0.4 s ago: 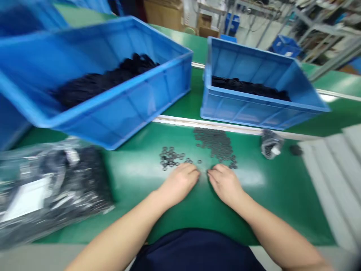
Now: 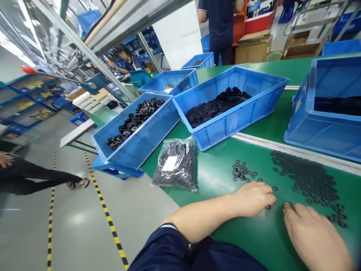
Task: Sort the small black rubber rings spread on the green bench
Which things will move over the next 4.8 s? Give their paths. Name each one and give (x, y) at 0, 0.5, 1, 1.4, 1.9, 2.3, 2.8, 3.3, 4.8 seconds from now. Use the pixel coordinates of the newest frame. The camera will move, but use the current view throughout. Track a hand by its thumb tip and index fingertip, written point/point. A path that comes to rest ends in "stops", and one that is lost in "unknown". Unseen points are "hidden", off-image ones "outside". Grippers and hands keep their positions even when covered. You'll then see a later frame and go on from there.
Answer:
bunch of small black rubber rings: (288, 206) (305, 212) (293, 217) (285, 193) (307, 208) (330, 224) (316, 233) (310, 226) (319, 230)
left hand: (273, 205)/(271, 206) (275, 209)/(274, 203) (276, 220)/(281, 209) (266, 193)/(269, 193) (264, 189)/(266, 191) (299, 235)/(305, 231) (297, 225)/(302, 227) (264, 189)/(266, 191) (278, 198)/(279, 199)
right hand: (290, 217)/(280, 214) (304, 212)/(295, 206) (290, 218)/(288, 219) (283, 192)/(279, 191) (276, 188)/(275, 193) (314, 217)/(310, 216) (311, 235)/(310, 234) (309, 230)/(306, 227) (316, 231)/(314, 232)

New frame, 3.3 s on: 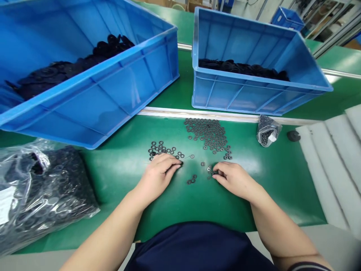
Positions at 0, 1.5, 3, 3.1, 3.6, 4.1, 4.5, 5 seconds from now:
bunch of small black rubber rings: (215, 172) (220, 173) (212, 168) (213, 169) (211, 169) (211, 164) (212, 161) (210, 163)
left hand: (179, 165)/(182, 164) (192, 165)/(194, 165) (205, 179)/(202, 149) (206, 175)/(205, 144) (192, 170)/(190, 163) (198, 183)/(198, 171) (195, 182)/(196, 172) (190, 176)/(190, 170)
right hand: (215, 176)/(214, 175) (219, 174)/(218, 175) (212, 167)/(208, 168) (212, 168)/(209, 168) (211, 169)/(208, 170) (210, 162)/(208, 163) (210, 160)/(207, 158) (206, 163)/(203, 163)

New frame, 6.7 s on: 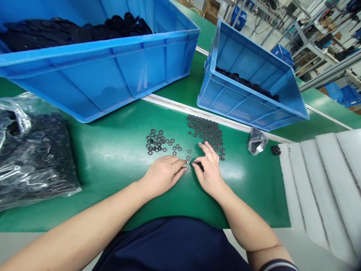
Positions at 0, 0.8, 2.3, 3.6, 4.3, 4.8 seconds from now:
bunch of small black rubber rings: (197, 164) (196, 168) (196, 160) (205, 163) (197, 160) (195, 161)
left hand: (185, 168)/(185, 164) (186, 171)/(188, 164) (190, 155)/(189, 155) (184, 161)/(185, 153) (191, 164)/(192, 161) (194, 163)/(191, 164)
right hand: (195, 163)/(192, 163) (194, 167)/(192, 168) (195, 161)/(196, 163) (203, 162)/(202, 163) (196, 160)/(193, 160) (196, 161)/(194, 162)

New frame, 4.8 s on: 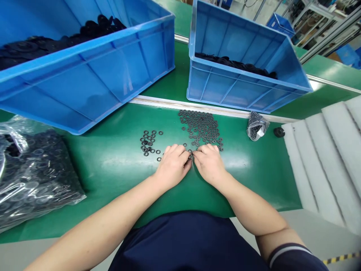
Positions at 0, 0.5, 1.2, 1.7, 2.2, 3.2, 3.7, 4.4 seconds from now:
bunch of small black rubber rings: (192, 156) (196, 156) (208, 169) (201, 167) (205, 164) (203, 164) (191, 158) (189, 158)
small black rubber ring: hidden hidden (166, 156) (177, 156) (188, 159) (187, 159) (187, 159) hidden
left hand: (191, 159)/(189, 160) (189, 155)/(185, 158) (203, 170)/(199, 172) (179, 160)/(179, 159) (186, 162)/(186, 161) (185, 163)/(185, 161) (170, 181)/(164, 178) (184, 173)/(183, 172)
right hand: (194, 156)/(192, 158) (194, 162)/(191, 157) (208, 174)/(207, 168) (204, 170)/(203, 170) (205, 164)/(202, 164) (203, 165)/(202, 167) (190, 157)/(189, 157) (190, 159)/(187, 158)

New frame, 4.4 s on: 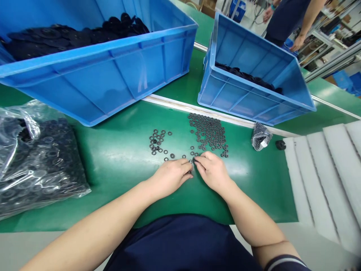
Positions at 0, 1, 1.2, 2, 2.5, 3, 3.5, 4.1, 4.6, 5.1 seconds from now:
bunch of small black rubber rings: (196, 160) (209, 166) (207, 165) (207, 168) (206, 165) hidden hidden (201, 158) hidden hidden
left hand: (189, 175)/(188, 174) (202, 169)/(200, 170) (189, 161)/(189, 163) (186, 166)/(184, 166) (195, 167)/(193, 167) (193, 172)/(190, 173) (196, 181)/(194, 176) (184, 158)/(187, 154) (182, 155)/(185, 155) (187, 161)/(193, 156)
right hand: (197, 162)/(192, 160) (207, 166)/(204, 165) (206, 165)/(203, 166) (204, 168)/(203, 168) (205, 164)/(204, 165) unknown

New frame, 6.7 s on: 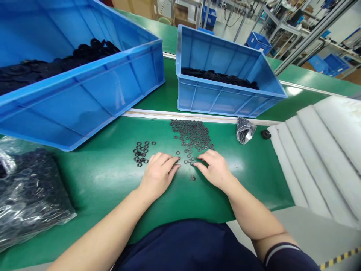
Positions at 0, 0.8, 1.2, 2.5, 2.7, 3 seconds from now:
left hand: (180, 164)/(180, 159) (179, 165)/(181, 158) (176, 167)/(178, 163) (183, 166)/(185, 164) (191, 181)/(191, 176) (192, 179)/(190, 179)

